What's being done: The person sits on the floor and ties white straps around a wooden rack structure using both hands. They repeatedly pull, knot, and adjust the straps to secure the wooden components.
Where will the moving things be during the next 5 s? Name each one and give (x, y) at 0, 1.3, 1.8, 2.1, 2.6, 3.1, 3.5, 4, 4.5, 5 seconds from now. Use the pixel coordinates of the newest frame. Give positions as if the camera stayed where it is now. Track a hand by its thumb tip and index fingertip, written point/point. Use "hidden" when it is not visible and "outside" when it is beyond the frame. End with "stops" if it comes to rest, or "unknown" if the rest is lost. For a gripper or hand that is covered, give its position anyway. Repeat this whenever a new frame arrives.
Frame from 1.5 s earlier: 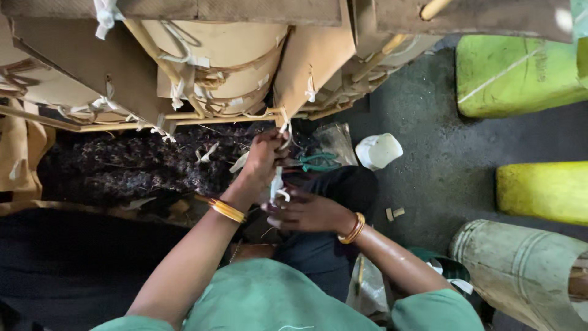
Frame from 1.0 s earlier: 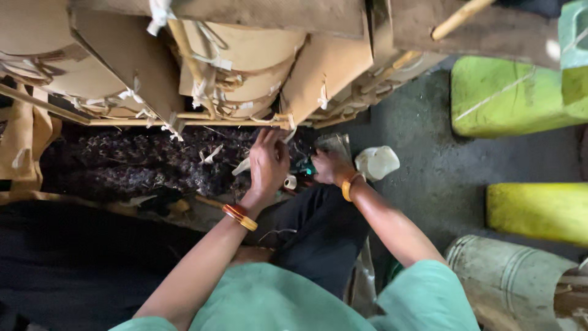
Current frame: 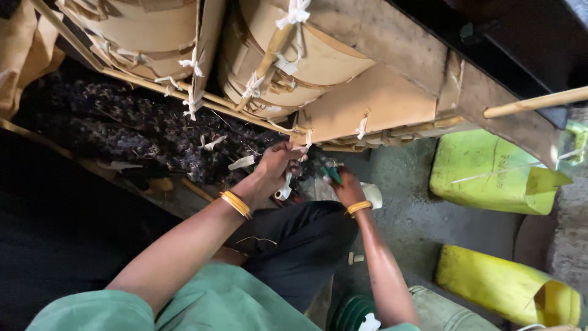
white cloth tape strip with small roll: (284, 188) (284, 189) (279, 179) (268, 179) (275, 180) (281, 180) (285, 181) (285, 180) (286, 179) hidden
green-handled cutting pliers: (332, 173) (317, 169) (306, 179) (323, 193) stops
left hand: (303, 150)/(303, 148) (301, 152)/(303, 157) (278, 151)/(280, 153) (268, 150)/(270, 148) (312, 170)/(309, 168) (305, 167)/(305, 164) (288, 154)/(290, 149) (296, 153)/(297, 145) (299, 144)/(298, 141) (304, 165)/(312, 146)
right hand: (326, 179)/(332, 171) (306, 174)/(307, 164) (296, 177)/(299, 162) (277, 180)/(275, 177) (313, 155)/(311, 143) (312, 150)/(307, 145) (288, 149)/(284, 147) (287, 142)/(281, 132) (299, 157)/(295, 150) (295, 155)/(302, 144)

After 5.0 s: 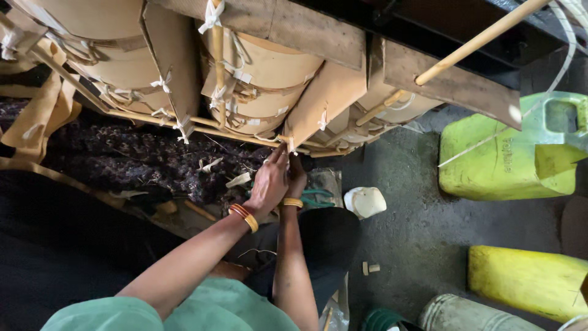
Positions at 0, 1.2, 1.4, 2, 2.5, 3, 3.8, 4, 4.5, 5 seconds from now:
white cloth tape strip with small roll: hidden (273, 203) (275, 205) (275, 206) (269, 208) (269, 202) (278, 202) (281, 193) (273, 194) (287, 197)
left hand: (282, 168)/(287, 149) (280, 175)/(283, 173) (280, 172)/(277, 171) (277, 176)/(272, 170) (268, 168)/(272, 163) (265, 166)/(270, 160) (273, 170)/(278, 158) (276, 169)/(272, 160) (273, 170)/(280, 156) (268, 165)/(270, 156)
right hand: (285, 166)/(289, 154) (282, 187)/(282, 184) (278, 186)/(276, 180) (285, 171)/(284, 169) (307, 167)/(304, 171) (292, 176)/(292, 172) (296, 177)/(289, 170) (289, 174)/(286, 167) (281, 174)/(283, 174) (304, 179)/(303, 173)

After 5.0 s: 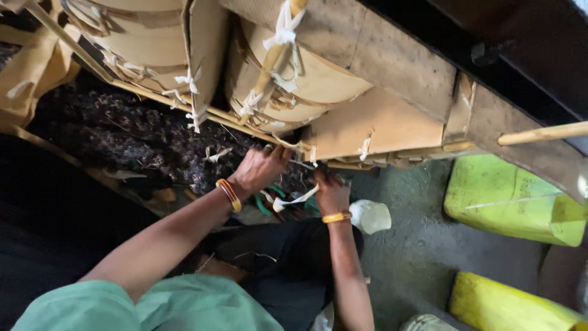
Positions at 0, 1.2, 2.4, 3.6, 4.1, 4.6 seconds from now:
white cloth tape strip with small roll: (294, 200) (289, 204) (280, 205) (274, 209) stops
green-handled cutting pliers: hidden hidden (310, 190) (314, 178) stops
left hand: (281, 163)/(286, 154) (283, 175)/(292, 166) (280, 169)/(285, 157) (287, 170)/(286, 176) stops
right hand: (313, 182)/(313, 175) (308, 188)/(315, 174) (313, 196)/(315, 173) (304, 185)/(300, 176) (306, 184)/(306, 182) (295, 187)/(295, 184)

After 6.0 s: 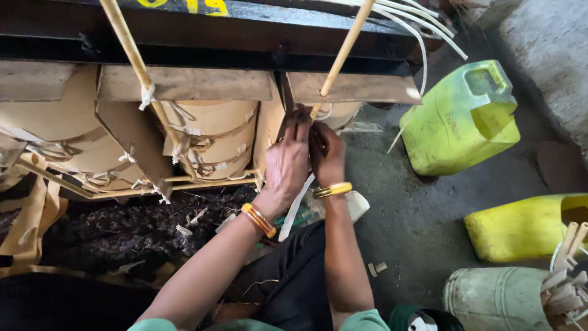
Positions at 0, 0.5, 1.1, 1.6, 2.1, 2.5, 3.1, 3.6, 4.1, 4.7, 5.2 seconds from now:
white cloth tape strip with small roll: (296, 204) (313, 198) (296, 209) (304, 193) (303, 169) (298, 155) (298, 151) (305, 150) (305, 151) (299, 151) (289, 146)
left hand: (298, 144)/(304, 115) (294, 170)/(293, 165) (293, 154)/(288, 138) (293, 155)/(296, 155) (296, 157)/(304, 159) (298, 157)/(302, 161) (292, 157)/(294, 159) (297, 163)/(293, 155) (287, 173)/(291, 156) (287, 166)/(285, 162) (295, 176)/(294, 161)
right hand: (311, 134)/(313, 120) (310, 146)/(312, 139) (309, 147)/(310, 136) (311, 153)/(316, 145) (312, 171)/(312, 176) (304, 172)/(303, 163) (304, 152)/(301, 153) (301, 158)/(303, 158) (327, 141)/(322, 147) (305, 154)/(302, 156) (306, 160)/(300, 154)

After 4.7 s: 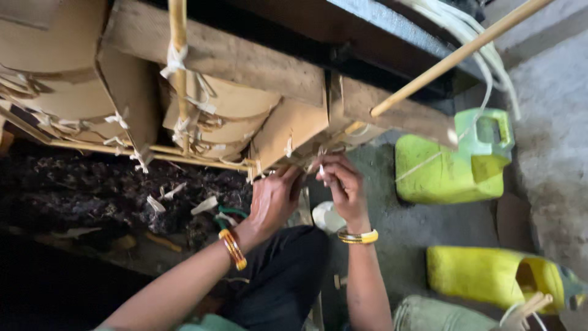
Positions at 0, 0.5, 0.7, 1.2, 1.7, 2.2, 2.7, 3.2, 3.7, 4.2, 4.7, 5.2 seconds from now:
white cloth tape strip with small roll: (321, 170) (311, 162) (310, 187) (318, 185) (313, 194) (331, 186) (326, 225) (260, 234) (254, 221) (306, 226) (300, 227) (288, 221)
left hand: (301, 182)/(299, 178) (312, 201)/(316, 185) (306, 188)/(316, 168) (310, 182)/(307, 168) (305, 190)/(318, 170) (302, 195)/(309, 179) (309, 184)/(310, 178) (317, 180)/(312, 173) (310, 176)/(314, 178) (313, 176)/(319, 185) (311, 177)/(315, 186) (312, 174)/(311, 187)
right hand: (326, 176)/(323, 179) (324, 181)/(320, 173) (324, 183)/(322, 179) (328, 183)/(323, 178) (322, 185)/(322, 184) (352, 172)/(347, 165) (321, 207)/(325, 197) (273, 208)/(275, 199) (330, 199)/(331, 201) (330, 195)/(326, 184) (330, 192)/(325, 180) (330, 193)/(326, 172)

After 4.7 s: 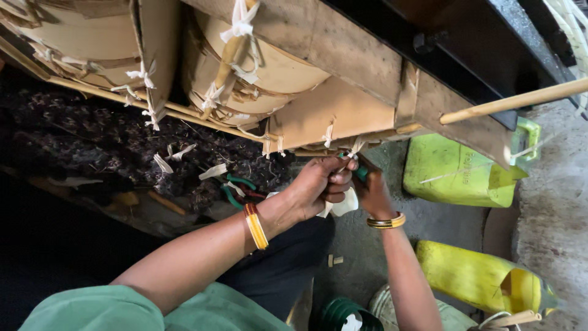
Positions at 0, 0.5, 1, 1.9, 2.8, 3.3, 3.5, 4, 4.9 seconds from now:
white cloth tape strip with small roll: (325, 208) (313, 200) (309, 201) (459, 273) (428, 195) (453, 136) (440, 171) (430, 198) (445, 148)
left hand: (347, 158)/(350, 169) (347, 155)/(345, 169) (341, 164)/(338, 175) (358, 205)/(347, 188) (416, 182)/(411, 165) (417, 129)/(408, 132) (416, 132)/(416, 137) (441, 167)/(449, 180) (432, 151)/(427, 162)
right hand: (353, 174)/(350, 161) (354, 175)/(354, 153) (347, 180)/(342, 174) (568, 221)/(554, 217) (457, 159)/(457, 154) (451, 143)/(452, 130) (458, 158)/(461, 149) (443, 194)/(447, 188) (458, 153)/(438, 152)

